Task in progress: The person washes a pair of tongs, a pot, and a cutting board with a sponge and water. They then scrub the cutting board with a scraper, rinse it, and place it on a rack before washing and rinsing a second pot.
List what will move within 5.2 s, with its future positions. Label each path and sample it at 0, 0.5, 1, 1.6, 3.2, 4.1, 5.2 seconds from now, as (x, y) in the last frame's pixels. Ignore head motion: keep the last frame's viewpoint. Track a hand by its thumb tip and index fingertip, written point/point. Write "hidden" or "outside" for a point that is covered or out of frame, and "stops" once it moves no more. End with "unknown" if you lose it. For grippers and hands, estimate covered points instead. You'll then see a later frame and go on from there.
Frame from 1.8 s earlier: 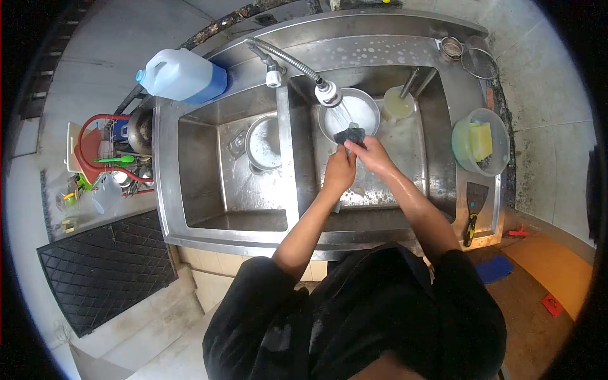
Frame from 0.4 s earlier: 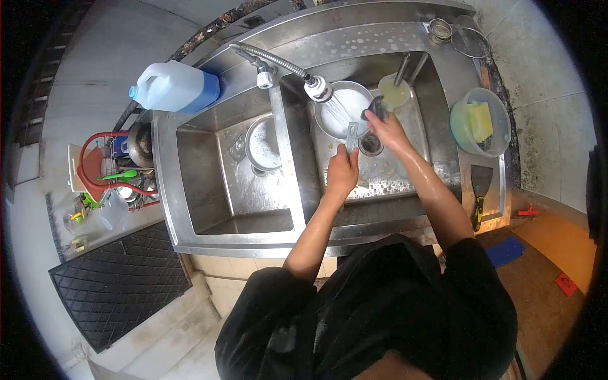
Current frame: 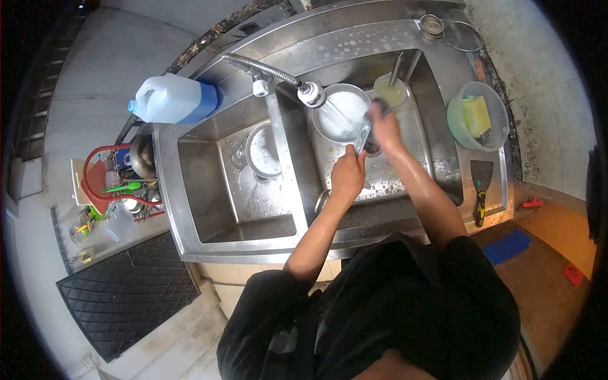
dark scouring pad: (379, 107) (498, 114) (492, 123) stops
long-handled metal utensil: (353, 157) (337, 128) (330, 132) (339, 150) (387, 158) (419, 191) (421, 196)
large aluminium pot: (342, 113) (342, 113) (342, 113) (342, 113) (344, 112) (347, 131) (365, 130)
left hand: (363, 152)/(352, 156) (326, 99)/(341, 104) (324, 127)/(326, 125) (339, 153)/(342, 155) (330, 131)/(327, 130) (359, 138)/(350, 135) (372, 152)/(343, 124)
right hand: (373, 103)/(373, 117) (493, 114)/(507, 109) (341, 118)/(329, 130) (327, 107)/(332, 126) (398, 143)/(402, 149) (426, 185)/(432, 189) (425, 192)/(430, 192)

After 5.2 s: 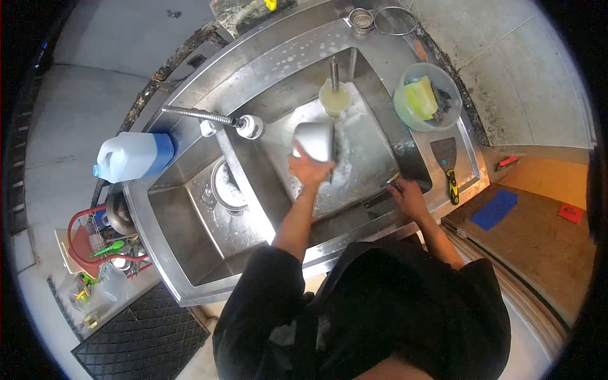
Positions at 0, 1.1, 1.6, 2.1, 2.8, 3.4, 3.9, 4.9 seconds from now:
long-handled metal utensil: (386, 193) (389, 195) (389, 195) (389, 196) (385, 194) (384, 193) (332, 169) (278, 156)
large aluminium pot: (313, 144) (307, 173) (299, 115) (312, 126) (278, 140) (302, 114) (278, 143) (198, 195)
left hand: (328, 163)/(294, 143) (290, 179)/(300, 176) (270, 142)/(276, 131) (270, 139)/(281, 129) (257, 165)/(237, 147) (258, 119)/(258, 109) (276, 153)/(244, 153) (227, 231)/(171, 246)
right hand: (389, 188)/(395, 186) (395, 189)/(402, 191) (394, 190)/(399, 188) (395, 190)/(398, 187) (389, 188)/(396, 189) (389, 188)/(392, 184) (320, 141)/(315, 147) (264, 126)/(255, 131)

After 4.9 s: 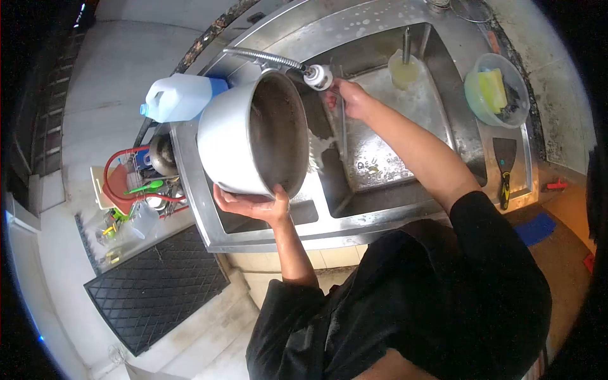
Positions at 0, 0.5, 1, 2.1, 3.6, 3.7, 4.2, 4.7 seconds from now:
long-handled metal utensil: (342, 114) (352, 152) (344, 167) (367, 112) (438, 263) (438, 263) (412, 246) (296, 261)
large aluminium pot: (255, 136) (264, 141) (273, 137) (300, 168) (464, 197) (468, 196) (372, 216) (246, 300)
left hand: (280, 178)/(214, 186) (286, 178)/(227, 185) (304, 178)/(242, 185) (267, 202)/(275, 186) (286, 92)/(264, 87) (293, 110)/(269, 102) (308, 236)/(323, 222) (250, 316)/(249, 306)
right hand: (331, 82)/(321, 85) (321, 133)/(329, 135) (316, 149)/(322, 148) (346, 98)/(345, 102) (505, 225)/(499, 200) (502, 220)/(495, 195) (415, 195)/(407, 183) (296, 266)/(297, 254)

